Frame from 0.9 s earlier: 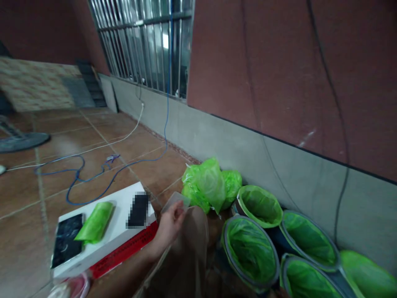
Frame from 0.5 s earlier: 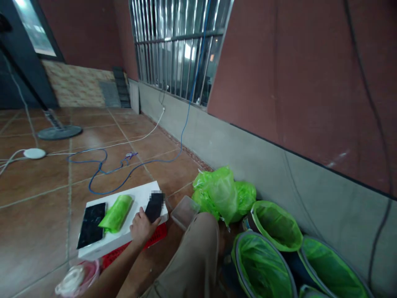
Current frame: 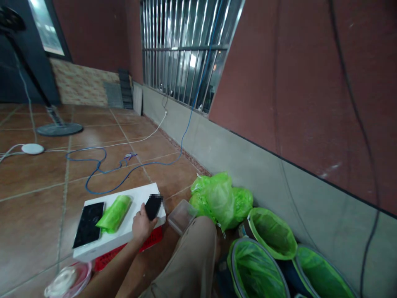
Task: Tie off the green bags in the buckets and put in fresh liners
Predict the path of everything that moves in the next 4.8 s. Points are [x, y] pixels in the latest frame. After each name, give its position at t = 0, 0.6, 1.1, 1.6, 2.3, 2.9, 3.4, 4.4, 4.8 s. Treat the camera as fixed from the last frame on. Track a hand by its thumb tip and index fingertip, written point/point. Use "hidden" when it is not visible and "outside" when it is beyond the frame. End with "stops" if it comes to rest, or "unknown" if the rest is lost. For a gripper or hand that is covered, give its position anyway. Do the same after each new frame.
black smartphone: [153, 207] [206, 232] [248, 285] [239, 288] stops
left hand: [155, 216]/[142, 205] [199, 248]/[189, 214] [218, 261]/[220, 267] [219, 270]/outside stops

